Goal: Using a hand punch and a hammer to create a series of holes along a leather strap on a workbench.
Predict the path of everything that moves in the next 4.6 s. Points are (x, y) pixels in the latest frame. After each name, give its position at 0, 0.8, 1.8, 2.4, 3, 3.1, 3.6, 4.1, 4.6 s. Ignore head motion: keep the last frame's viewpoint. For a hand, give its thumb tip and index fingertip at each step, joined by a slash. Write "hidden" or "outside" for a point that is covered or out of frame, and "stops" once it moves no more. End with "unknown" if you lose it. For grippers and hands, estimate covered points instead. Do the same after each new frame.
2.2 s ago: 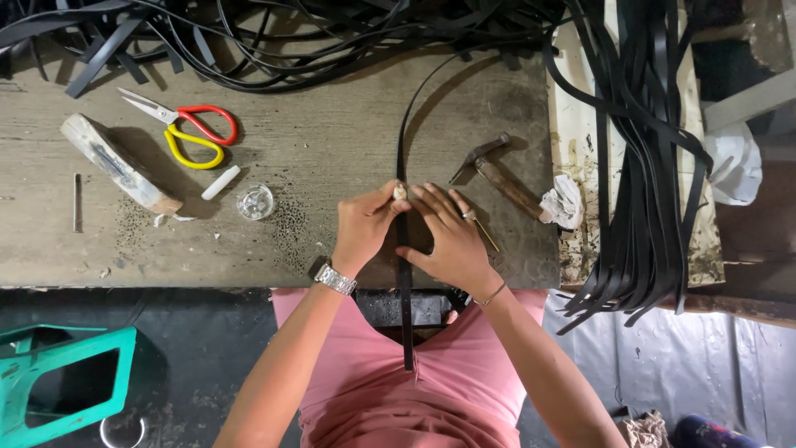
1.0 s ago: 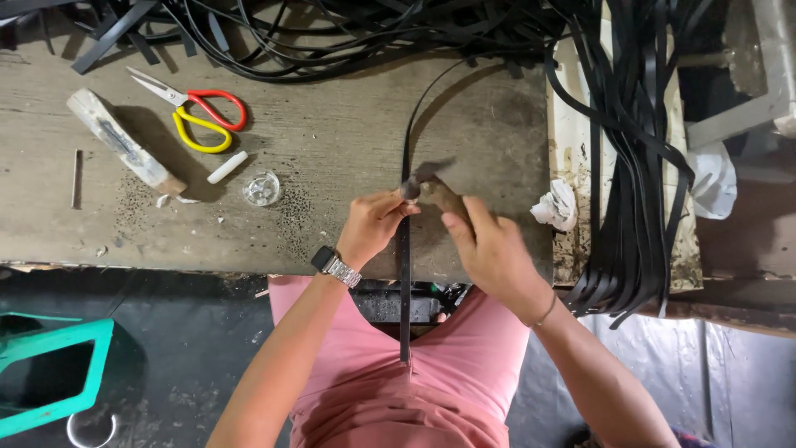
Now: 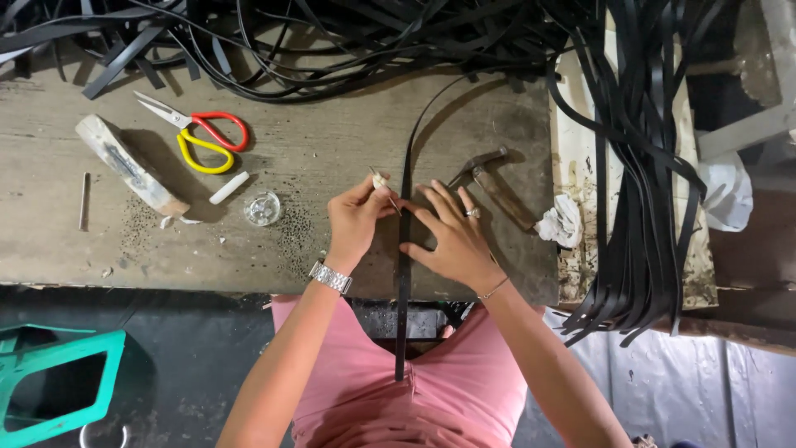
wooden-handled hammer: (495, 188) (495, 188) (488, 175) (448, 200) (495, 182) stops
hand punch with white wrapped grip: (381, 183) (396, 187) (409, 201) (409, 204) (409, 199) (404, 196) (374, 240) (460, 321) (469, 319)
left hand: (385, 188)/(387, 175) (403, 191)/(399, 176) (412, 210)/(412, 190) (414, 211)/(412, 194) (415, 208)/(411, 190) (412, 202)/(410, 194) (383, 243)/(385, 232) (433, 308)/(471, 302) (388, 313)/(392, 307)
right hand: (398, 248)/(400, 202) (399, 248)/(410, 202) (470, 196)/(489, 191) (439, 231)/(457, 207) (448, 211)/(445, 189) (402, 237)/(415, 203) (438, 244)/(435, 233) (469, 337)/(469, 362) (480, 336)/(469, 357)

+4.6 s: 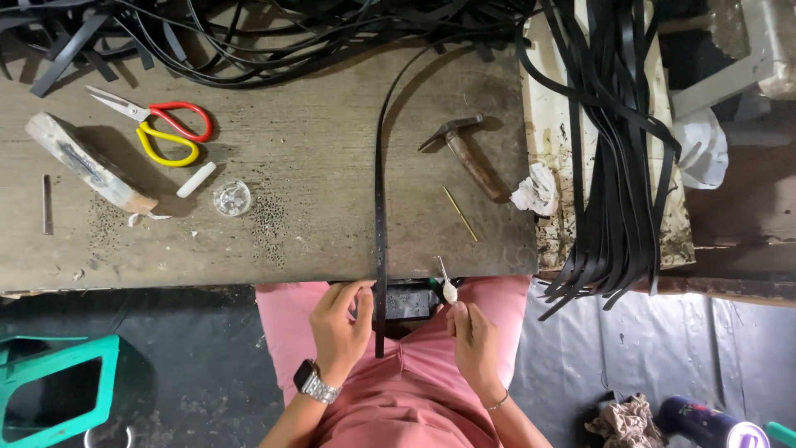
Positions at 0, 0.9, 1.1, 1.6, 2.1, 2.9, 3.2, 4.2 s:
hand punch with white wrapped grip: (449, 291) (450, 293) (445, 287) (384, 238) (391, 245) (327, 206) (324, 208) (357, 196)
black leather strap: (379, 149) (388, 149) (395, 151) (414, 151) (409, 150) (402, 138) (376, 141) (373, 139)
left hand: (366, 290)/(371, 284) (391, 297)/(391, 292) (391, 287)/(393, 297) (395, 298)/(391, 293) (373, 242)/(380, 236) (330, 209)/(329, 192) (327, 211)/(328, 195) (358, 203)/(356, 190)
right hand: (460, 307)/(452, 329) (456, 314)/(447, 324) (452, 306)/(443, 325) (391, 246)/(398, 254) (394, 260)/(398, 254) (360, 240)/(384, 178) (354, 250)/(361, 182) (360, 258)/(365, 199)

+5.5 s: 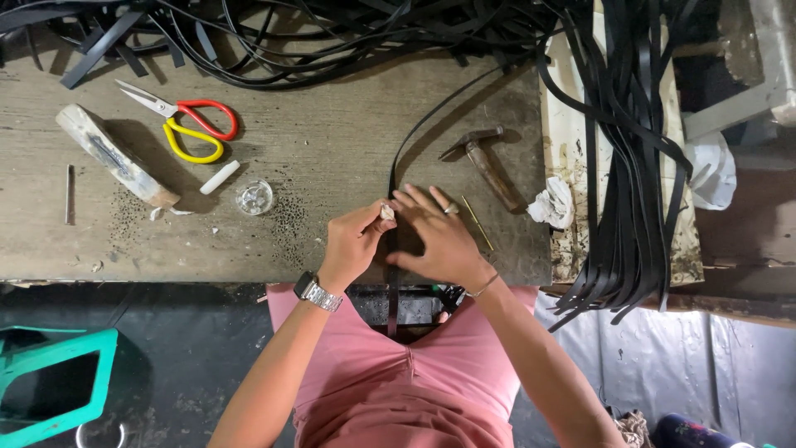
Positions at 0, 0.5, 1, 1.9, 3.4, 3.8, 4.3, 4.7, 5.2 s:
wooden-handled hammer: (489, 169) (490, 165) (444, 233) (490, 181) stops
hand punch with white wrapped grip: (387, 213) (395, 218) (401, 220) (394, 219) (367, 206) stops
black leather strap: (399, 152) (397, 157) (397, 157) (397, 157) (409, 168) (435, 169) (475, 178) (443, 158) (455, 131)
left hand: (393, 221)/(391, 206) (399, 223)/(402, 209) (400, 229)/(402, 213) (403, 227)/(401, 212) (394, 290)/(404, 289) (423, 278)/(436, 269) (438, 288)/(446, 281) (434, 259)/(447, 248) (458, 115)/(487, 122)
right hand: (382, 262)/(393, 203) (487, 184)/(497, 186) (455, 260)/(468, 266) (428, 228)/(431, 192) (425, 289)/(417, 294) (438, 299)/(419, 303) (440, 300)/(435, 316) (434, 304)/(438, 296) (496, 354)/(490, 340)

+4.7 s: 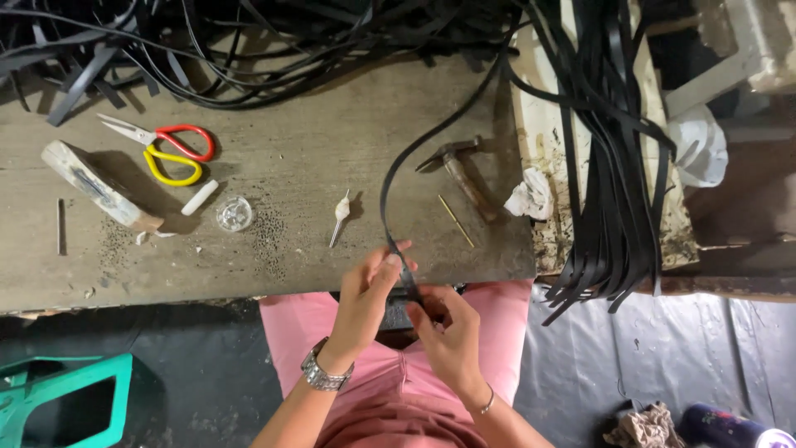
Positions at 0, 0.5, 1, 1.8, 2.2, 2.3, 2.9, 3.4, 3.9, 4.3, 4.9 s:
black leather strap: (400, 158) (405, 130) outside hidden hidden hidden hidden hidden hidden hidden hidden
black leather strap: hidden hidden hidden hidden hidden hidden (601, 185) (545, 189) (381, 146) (378, 161) (376, 163)
left hand: (397, 258)/(416, 247) (401, 115)/(431, 119) outside (535, 262)/(550, 265) (559, 276)/(571, 278) (556, 274)/(569, 276) (566, 297)/(572, 292) (467, 319)/(468, 316) (389, 306)/(384, 328) (394, 298)/(403, 310) (351, 213)/(338, 211)
right hand: (409, 304)/(413, 295) (477, 350)/(471, 336) (610, 117)/(602, 121) (599, 259)/(619, 246) (612, 287)/(632, 281) (614, 288)/(623, 284) (593, 295)/(592, 289) (553, 184)/(533, 186) (388, 123)/(407, 92) (384, 271)/(377, 229) (377, 281)/(383, 219)

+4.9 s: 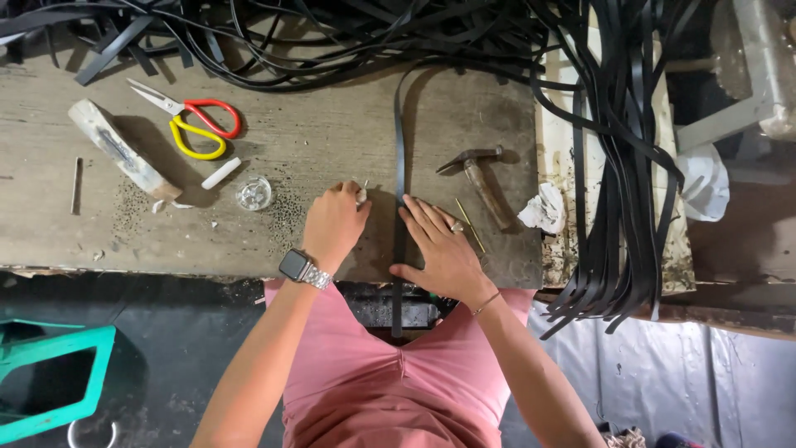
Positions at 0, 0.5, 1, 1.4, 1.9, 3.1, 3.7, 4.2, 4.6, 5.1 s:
hand punch with white wrapped grip: (361, 195) (365, 204) (373, 208) (366, 208) (377, 212) (381, 201) (389, 208) (393, 212) stops
left hand: (368, 203)/(354, 199) (362, 206)/(366, 195) (371, 210)/(371, 198) (367, 210)/(366, 199) (379, 218)/(376, 205) (379, 204)/(386, 189) (393, 210)/(393, 194) (399, 217)/(399, 198) (398, 221)/(400, 201) (398, 224)/(400, 204)
right hand: (388, 271)/(400, 211) (387, 265)/(395, 209) (388, 256)/(391, 209) (381, 264)/(388, 214) (387, 261)/(390, 214) (385, 259)/(396, 218) (385, 260)/(404, 229) stops

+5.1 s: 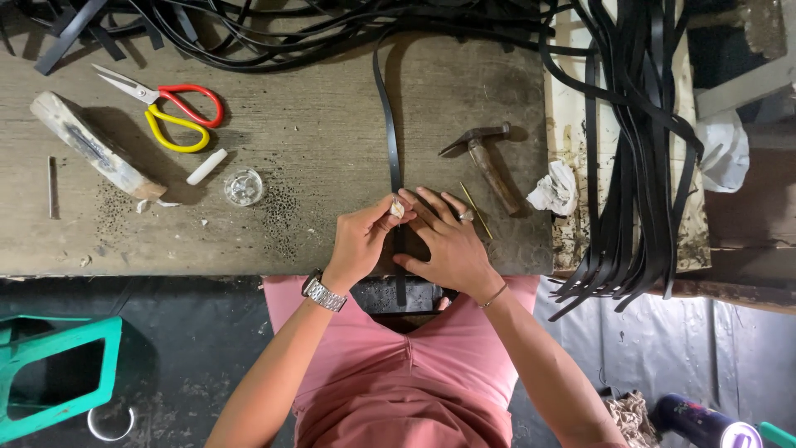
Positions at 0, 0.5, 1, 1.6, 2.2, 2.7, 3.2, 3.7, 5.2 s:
wooden-handled hammer: (489, 168) (489, 165) (437, 235) (474, 192) (487, 167) stops
hand punch with white wrapped grip: (397, 209) (399, 218) (402, 221) (402, 222) (391, 206) (384, 199) (386, 201) (397, 214) (398, 216)
left hand: (400, 216)/(401, 195) (401, 221)/(411, 211) (402, 226)/(407, 205) (405, 228)/(406, 207) (394, 210)/(393, 189) (379, 204)/(381, 186) (379, 204)/(385, 191) (397, 216)/(407, 206) (400, 220)/(408, 208)
right hand: (388, 258)/(403, 216) (491, 187)/(504, 170) (444, 253)/(464, 243) (473, 203)/(492, 187) (389, 245)/(392, 199) (387, 253)/(394, 206) (389, 254)/(395, 206) (463, 185)/(477, 160) (458, 184)/(464, 157)

